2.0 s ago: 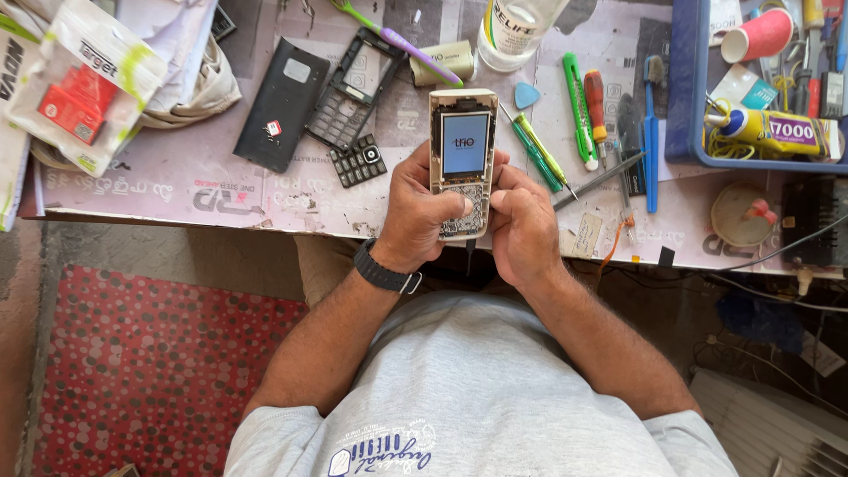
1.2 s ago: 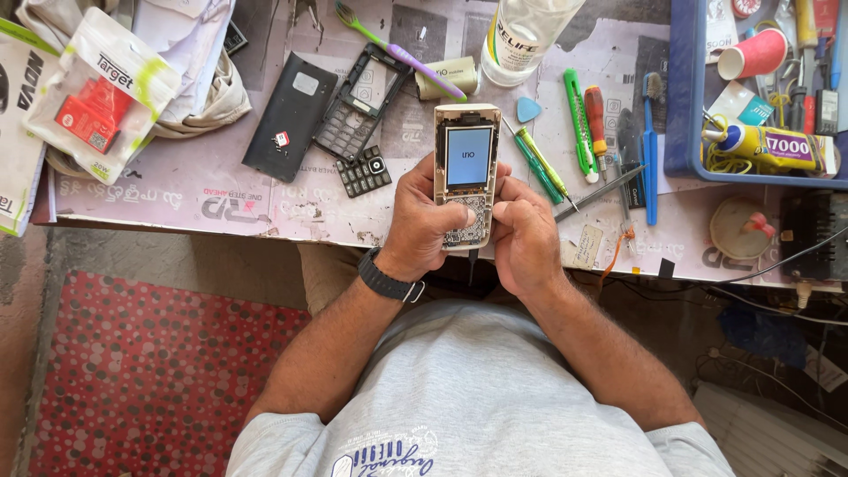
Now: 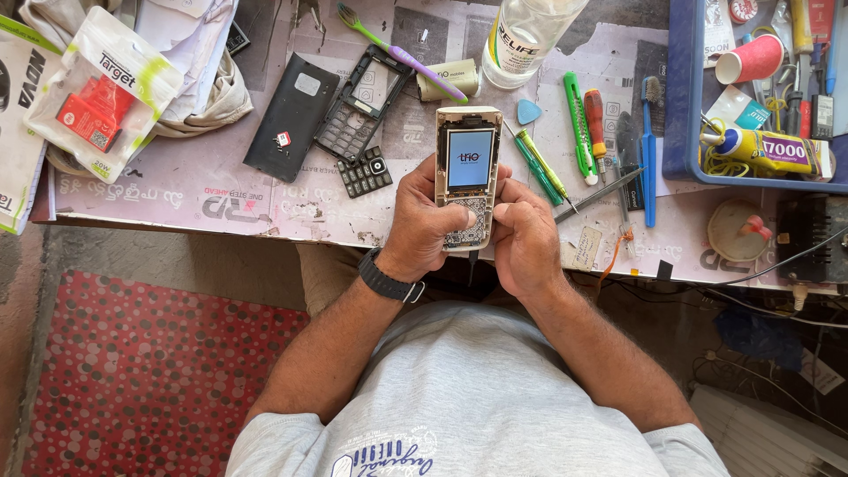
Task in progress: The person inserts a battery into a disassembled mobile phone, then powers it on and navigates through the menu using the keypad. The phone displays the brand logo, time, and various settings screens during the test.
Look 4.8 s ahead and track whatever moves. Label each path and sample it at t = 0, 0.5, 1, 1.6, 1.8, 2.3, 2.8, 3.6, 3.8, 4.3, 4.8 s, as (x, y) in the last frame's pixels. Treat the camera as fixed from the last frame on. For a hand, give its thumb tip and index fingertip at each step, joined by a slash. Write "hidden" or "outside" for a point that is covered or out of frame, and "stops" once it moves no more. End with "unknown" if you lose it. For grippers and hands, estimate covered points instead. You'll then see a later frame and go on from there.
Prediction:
disassembled keypad phone: (466, 178) (467, 176) (469, 176) (470, 178) (472, 179) (472, 177) (461, 119) (456, 100) (460, 106) (461, 90) (477, 82)
clear Relife spray bottle: (529, 33) (529, 33) (529, 33) (529, 33) (529, 33) (529, 33) (529, 33) (529, 33) (529, 33) (529, 33) outside
left hand: (463, 217)/(485, 155) (464, 217)/(483, 154) (465, 217)/(484, 156) (466, 218)/(485, 161) (469, 219)/(487, 159) (467, 217)/(486, 160) (458, 165)/(481, 101) (454, 144)/(477, 75) (457, 150)/(480, 82) (459, 139)/(480, 66) (477, 132)/(497, 54)
right hand: (504, 209)/(474, 189) (505, 211)/(474, 185) (508, 212)/(474, 185) (509, 212)/(476, 187) (510, 213)/(478, 187) (510, 211)/(476, 187) (508, 151)/(472, 137) (509, 133)/(474, 124) (514, 135)/(476, 129) (547, 60)/outside outside

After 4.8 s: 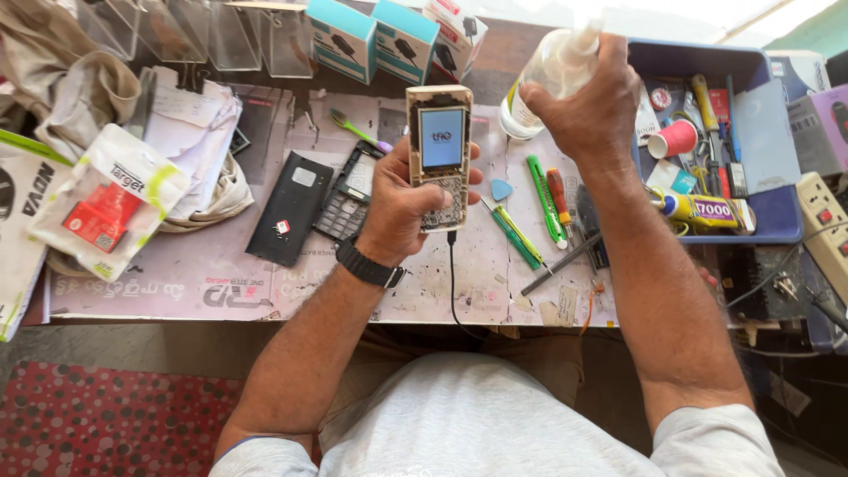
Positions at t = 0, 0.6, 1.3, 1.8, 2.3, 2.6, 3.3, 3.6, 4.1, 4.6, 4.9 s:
disassembled keypad phone: (440, 158) (439, 160) (434, 169) (432, 172) (430, 170) (425, 168) (420, 159) (418, 160) (425, 167) stops
left hand: (443, 199)/(455, 135) (436, 201)/(453, 139) (431, 209)/(447, 151) (428, 213)/(445, 154) (428, 213)/(443, 152) (427, 211)/(440, 146) (424, 200)/(432, 139) (422, 204)/(430, 142) (423, 209)/(435, 151) (428, 213)/(442, 160) (429, 209)/(443, 157)
right hand: (528, 87)/(582, 42) (511, 136)/(476, 113) (474, 205)/(441, 142) (469, 210)/(437, 143) (465, 216)/(439, 144) (473, 195)/(456, 138) (465, 188)/(459, 171) (453, 197)/(442, 177) (449, 209)/(433, 189) stops

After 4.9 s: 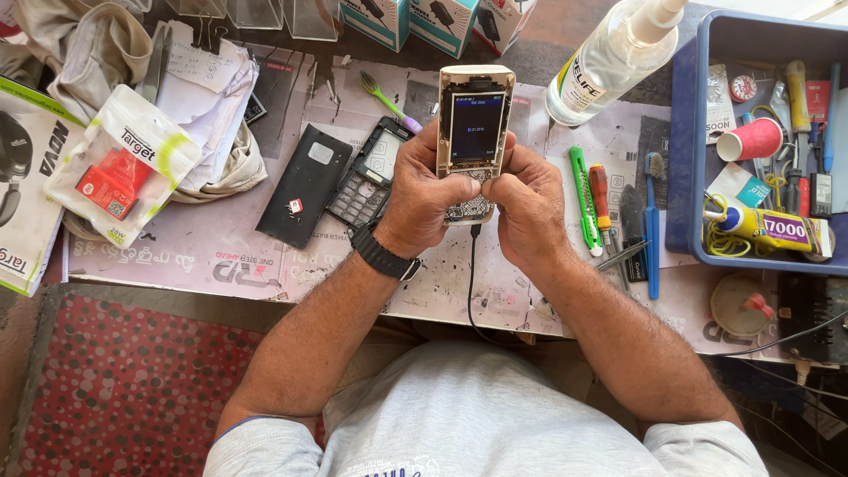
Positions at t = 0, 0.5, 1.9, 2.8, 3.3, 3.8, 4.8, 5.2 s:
left hand: (468, 188)/(488, 131) (446, 185)/(487, 122) (447, 178)/(486, 119) (445, 182)/(484, 125) (452, 186)/(492, 128) (460, 184)/(490, 150) (447, 180)/(483, 138) (454, 180)/(491, 131)

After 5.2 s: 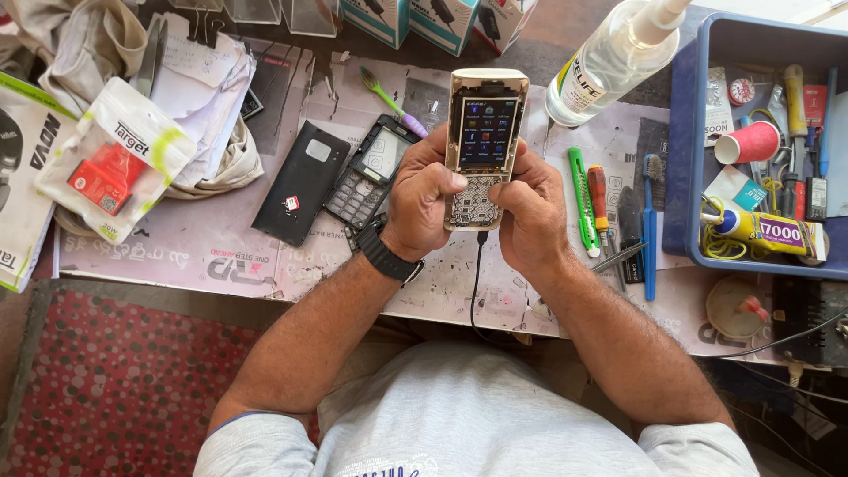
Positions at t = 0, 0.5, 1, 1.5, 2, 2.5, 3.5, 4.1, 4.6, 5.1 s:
left hand: (452, 180)/(490, 131) (452, 181)/(499, 134) (456, 182)/(490, 134) (451, 184)/(486, 138) (451, 183)/(482, 132) (450, 183)/(480, 139) (451, 186)/(483, 133) (456, 188)/(488, 148) (453, 186)/(485, 143) (452, 187)/(483, 154)
right hand: (499, 194)/(480, 156) (497, 193)/(483, 154) (494, 195)/(478, 160) (490, 190)/(478, 158) (488, 192)/(474, 157) (487, 193)/(474, 157) (493, 194)/(476, 157) (490, 192)/(481, 161) stops

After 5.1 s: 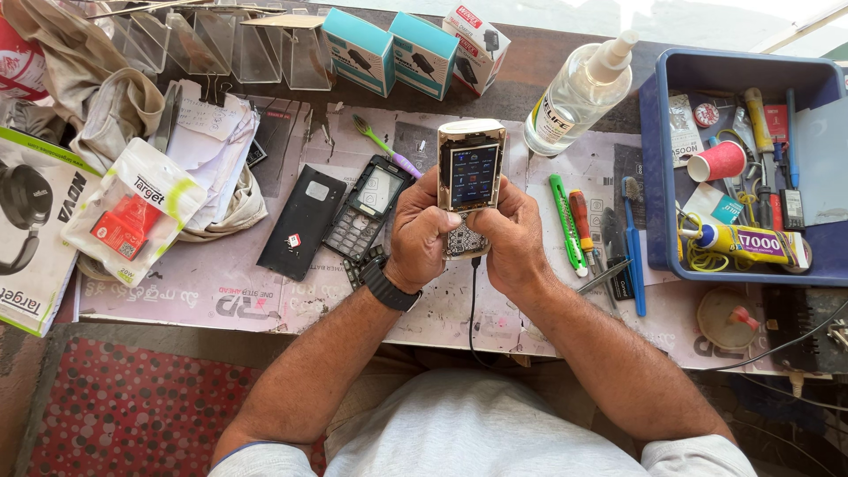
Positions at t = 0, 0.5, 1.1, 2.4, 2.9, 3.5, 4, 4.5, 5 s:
left hand: (445, 220)/(472, 187) (448, 222)/(476, 183) (443, 220)/(466, 165) (443, 214)/(468, 171) (447, 218)/(480, 174) (452, 219)/(478, 178) (446, 219)/(473, 188) (449, 219)/(477, 180) (449, 221)/(477, 176)

